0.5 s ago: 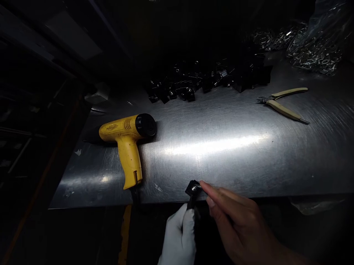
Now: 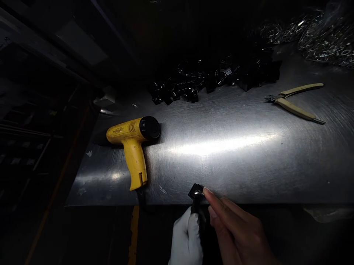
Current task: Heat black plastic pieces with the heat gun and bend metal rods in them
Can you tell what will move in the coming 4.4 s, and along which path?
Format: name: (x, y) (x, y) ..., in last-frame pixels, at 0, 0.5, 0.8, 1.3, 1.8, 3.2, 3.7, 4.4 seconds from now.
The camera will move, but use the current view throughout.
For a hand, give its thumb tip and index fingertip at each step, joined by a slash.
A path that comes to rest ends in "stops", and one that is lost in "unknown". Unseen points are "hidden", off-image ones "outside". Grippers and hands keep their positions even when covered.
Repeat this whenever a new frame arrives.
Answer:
red and black handled pliers: (195, 206) (195, 206) (195, 206) (196, 207) (196, 206) (191, 214) (193, 211) (194, 203)
L-shaped hex key: hidden (202, 194) (201, 195) (202, 196) (204, 197) (204, 186) (205, 187) (210, 185)
left hand: (197, 212)/(211, 217) (198, 210)/(211, 220) (197, 211)/(210, 220) (198, 212)/(210, 220) (198, 213)/(211, 218) (199, 220)/(196, 209) (197, 214)/(198, 217) (195, 209)/(197, 230)
right hand: (216, 216)/(207, 191) (215, 217)/(208, 194) (214, 219)/(207, 195) (213, 221)/(210, 200) (212, 220)/(209, 203) (216, 200)/(201, 181) (218, 204)/(202, 183) (222, 198)/(205, 178)

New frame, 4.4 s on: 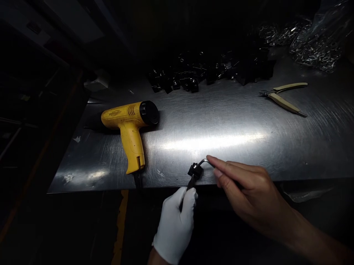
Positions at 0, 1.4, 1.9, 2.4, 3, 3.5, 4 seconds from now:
red and black handled pliers: (190, 185) hidden hidden (194, 185) (196, 189) (199, 186) (200, 183)
black plastic piece: (195, 171) hidden hidden (198, 170) (204, 172) (208, 170) (210, 168)
right hand: (219, 175)/(205, 156) (208, 188)/(204, 161) (203, 189)/(201, 167) (212, 182)/(203, 164) (219, 177)/(207, 160) (221, 168)/(204, 164) (225, 164)/(205, 167)

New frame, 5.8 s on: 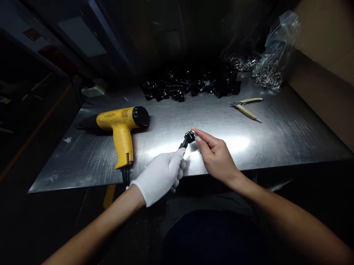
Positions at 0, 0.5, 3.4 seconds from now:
red and black handled pliers: (183, 146) (176, 161) (317, 192)
black plastic piece: (190, 137) (185, 148) hidden
L-shaped hex key: (194, 133) (183, 140) (223, 120)
left hand: (187, 149)/(187, 169) (174, 166)/(178, 180) (309, 206)/(287, 179)
right hand: (197, 139)/(192, 128) (191, 148)/(181, 140) (228, 124)/(217, 121)

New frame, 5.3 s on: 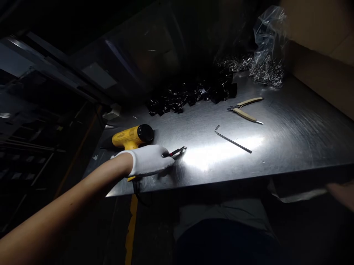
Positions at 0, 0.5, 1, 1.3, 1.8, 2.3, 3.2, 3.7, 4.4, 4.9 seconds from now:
red and black handled pliers: (174, 153) (173, 154) (173, 156) (173, 162) (175, 194) (177, 193) (177, 193) (179, 194) (181, 193) (178, 192)
cream handled cutters: (243, 110) (243, 110) (243, 110) (242, 111) (250, 108) (187, 174) (185, 174) (186, 174) (181, 175) (179, 177)
small bent metal rod: (185, 148) (184, 150) (184, 150) (185, 152) (175, 180) (175, 177) (175, 178) stops
left hand: (176, 161)/(169, 168) (175, 162)/(170, 169) (175, 161)/(166, 171) (176, 166)/(173, 169) (173, 198)/(185, 208) (173, 193)/(186, 193) (172, 193)/(187, 192) (175, 193)/(189, 193) (177, 193)/(192, 197) (176, 197)/(188, 198)

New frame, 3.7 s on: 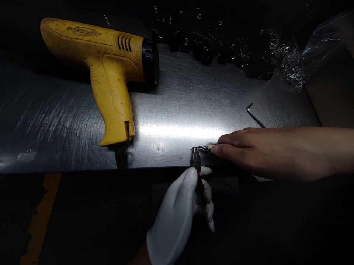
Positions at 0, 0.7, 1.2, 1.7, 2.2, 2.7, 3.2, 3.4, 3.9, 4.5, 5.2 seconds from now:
red and black handled pliers: (197, 171) (197, 169) (195, 168) (195, 169) (193, 167) (193, 169) (191, 169) stops
left hand: (195, 170)/(210, 170) (197, 170)/(209, 175) (200, 175)/(208, 176) (192, 177)/(197, 174) (194, 169)/(207, 180) (192, 164)/(205, 172) (188, 164)/(206, 173) (188, 164)/(206, 173) (188, 165)/(204, 172) (185, 164)/(203, 175) (186, 167)/(203, 178)
right hand: (220, 153)/(221, 158) (219, 160)/(232, 171) (214, 165)/(227, 173) (214, 160)/(237, 180) (213, 156)/(228, 175) (210, 153)/(224, 173) (212, 149)/(229, 171) (210, 149)/(228, 171) (209, 146)/(231, 170) (210, 154)/(221, 166) (205, 151)/(218, 160)

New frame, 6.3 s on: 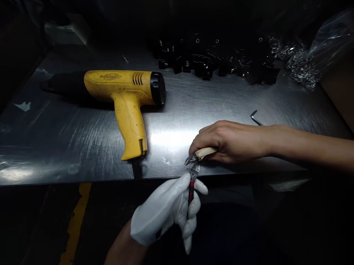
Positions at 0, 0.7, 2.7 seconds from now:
cream handled cutters: (201, 154) (199, 150) (197, 147)
right hand: (206, 156)/(194, 162) (207, 151)/(191, 159) (202, 158)/(205, 163)

